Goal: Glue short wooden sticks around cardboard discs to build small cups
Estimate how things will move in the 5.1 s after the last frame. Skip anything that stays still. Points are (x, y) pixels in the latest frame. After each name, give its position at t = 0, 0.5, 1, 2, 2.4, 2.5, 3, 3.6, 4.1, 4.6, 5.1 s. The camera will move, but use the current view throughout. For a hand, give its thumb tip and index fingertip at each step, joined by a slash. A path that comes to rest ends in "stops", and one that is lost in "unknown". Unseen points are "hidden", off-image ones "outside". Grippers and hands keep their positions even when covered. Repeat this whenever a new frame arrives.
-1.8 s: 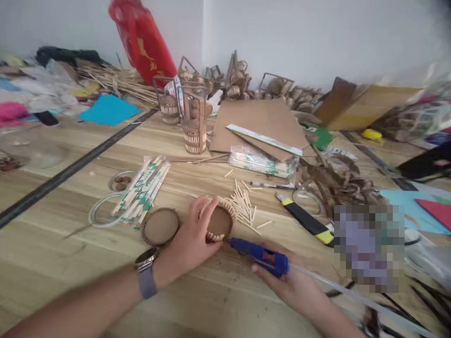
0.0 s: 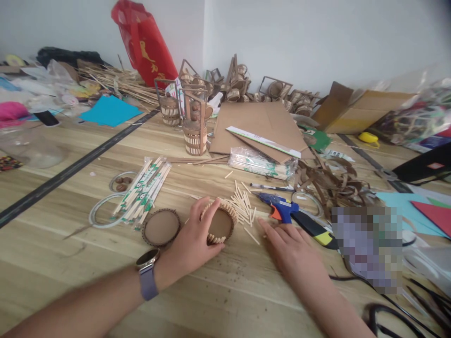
blue hot glue gun: (281, 207) (281, 207) (281, 207) (281, 207) (281, 207) (281, 207) (281, 207) (284, 209) (287, 246) (273, 257) (267, 259)
short wooden stick: (266, 230) (256, 237) (246, 245) (229, 240) (228, 241) (228, 240) hidden hidden hidden hidden hidden
right hand: (272, 238)/(257, 221) (273, 238)/(265, 237) (251, 242)/(246, 246) (232, 238)/(227, 243) (231, 238)/(226, 242) (231, 238)/(226, 242) (279, 225)/(275, 227) (284, 219)/(286, 225) (269, 253)/(268, 253) (258, 262)/(262, 264) (253, 263)/(266, 273)

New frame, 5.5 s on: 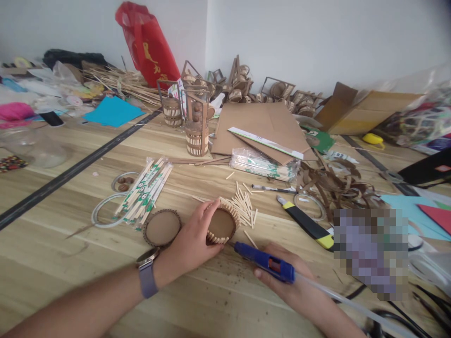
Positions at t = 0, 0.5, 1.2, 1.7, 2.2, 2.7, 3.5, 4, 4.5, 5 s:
blue hot glue gun: (267, 262) (265, 262) (265, 262) (265, 262) (273, 258) (286, 213) stops
short wooden stick: (251, 239) (251, 239) (251, 239) (251, 239) (251, 239) (251, 239) (249, 245) (237, 247) (231, 244) (230, 244)
right hand: (253, 264)/(265, 274) (252, 264)/(263, 274) (251, 264)/(265, 273) (251, 264)/(265, 273) (256, 261)/(268, 271) (291, 225)/(290, 220) (256, 245)/(249, 244) (241, 247)/(232, 253) (238, 239)/(231, 245) (234, 237)/(229, 244)

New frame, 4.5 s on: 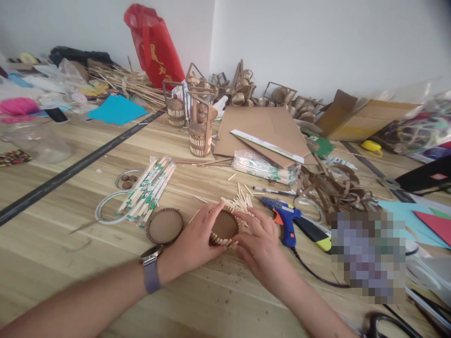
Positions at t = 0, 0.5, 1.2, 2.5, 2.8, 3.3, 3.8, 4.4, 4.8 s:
blue hot glue gun: (285, 214) (285, 214) (285, 214) (285, 214) (285, 214) (285, 214) (294, 212) (286, 240) (271, 254)
left hand: (225, 242)/(226, 202) (225, 242)/(226, 202) (227, 242)/(226, 202) (228, 245)/(229, 204) (225, 242)/(227, 203) (217, 242)/(225, 202) (217, 241)/(224, 201) (215, 235)/(222, 198) (215, 237)/(221, 199)
right hand: (239, 239)/(232, 245) (235, 237)/(230, 244) (235, 236)/(231, 241) (237, 235)/(231, 241) (233, 239)/(230, 231) (284, 229)/(293, 240) (289, 230)/(293, 234) (274, 250)/(269, 252) (260, 259)/(255, 255)

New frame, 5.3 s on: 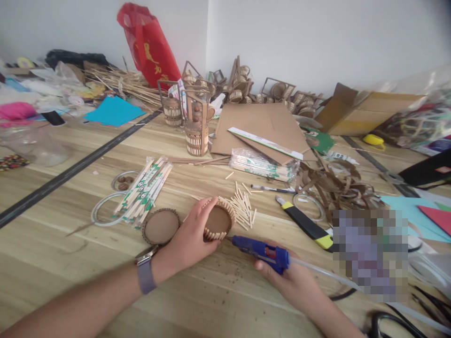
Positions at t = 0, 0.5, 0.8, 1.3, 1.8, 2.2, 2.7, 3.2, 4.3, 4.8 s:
blue hot glue gun: (264, 253) (262, 252) (262, 252) (263, 252) (263, 252) (265, 249) (291, 221) (277, 212) stops
short wooden stick: hidden hidden hidden hidden hidden hidden hidden (250, 229) (238, 235) (230, 239)
right hand: (255, 258)/(252, 250) (253, 258)/(249, 250) (252, 258)/(250, 249) (253, 258)/(251, 252) (252, 257)/(250, 250) (253, 257)/(251, 249) (291, 222)/(281, 229) (249, 228)/(246, 233) (241, 237)/(236, 243) (235, 232)/(231, 238)

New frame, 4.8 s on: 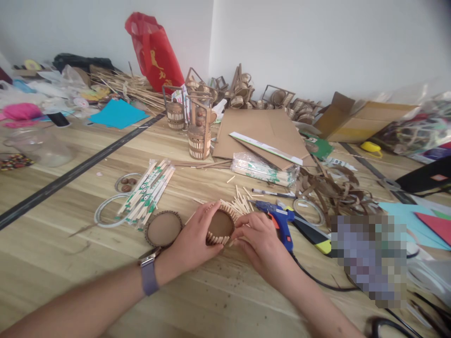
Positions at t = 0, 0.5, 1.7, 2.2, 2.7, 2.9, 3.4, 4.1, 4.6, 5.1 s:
blue hot glue gun: (279, 216) (279, 216) (279, 216) (279, 216) (279, 216) (280, 216) (295, 223) (269, 249) (265, 251) (263, 250)
left hand: (218, 239)/(222, 202) (221, 240)/(223, 203) (223, 259)/(223, 204) (218, 243)/(222, 202) (220, 250)/(219, 201) (220, 245)/(219, 199) (216, 239)/(219, 200) stops
right hand: (236, 235)/(233, 241) (230, 233)/(228, 238) (235, 231)/(229, 236) (232, 233)/(229, 236) (278, 218)/(281, 224) (274, 226)/(284, 234) (278, 231)/(282, 232) (257, 257)/(257, 254) (253, 256)/(258, 261) (253, 256)/(254, 255)

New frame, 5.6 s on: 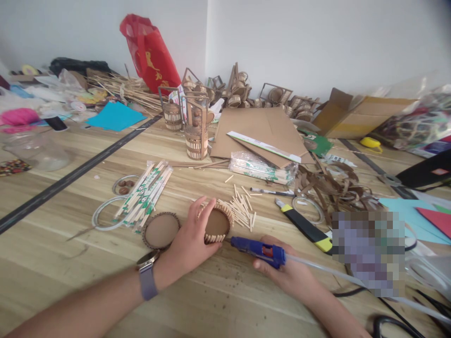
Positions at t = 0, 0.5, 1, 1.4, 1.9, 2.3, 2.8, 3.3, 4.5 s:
blue hot glue gun: (261, 250) (261, 250) (261, 250) (268, 246) (270, 272) (266, 274) stops
short wooden stick: (254, 219) (254, 219) (254, 219) (254, 219) (254, 219) (253, 220) (251, 224) (230, 242) (227, 240)
right hand: (250, 257)/(256, 259) (251, 256)/(255, 259) (251, 255)/(257, 258) (256, 252)/(256, 252) (268, 259)/(295, 282) (253, 224)/(250, 215) (255, 228)/(249, 224) (237, 238)/(233, 242) (228, 231)/(227, 236)

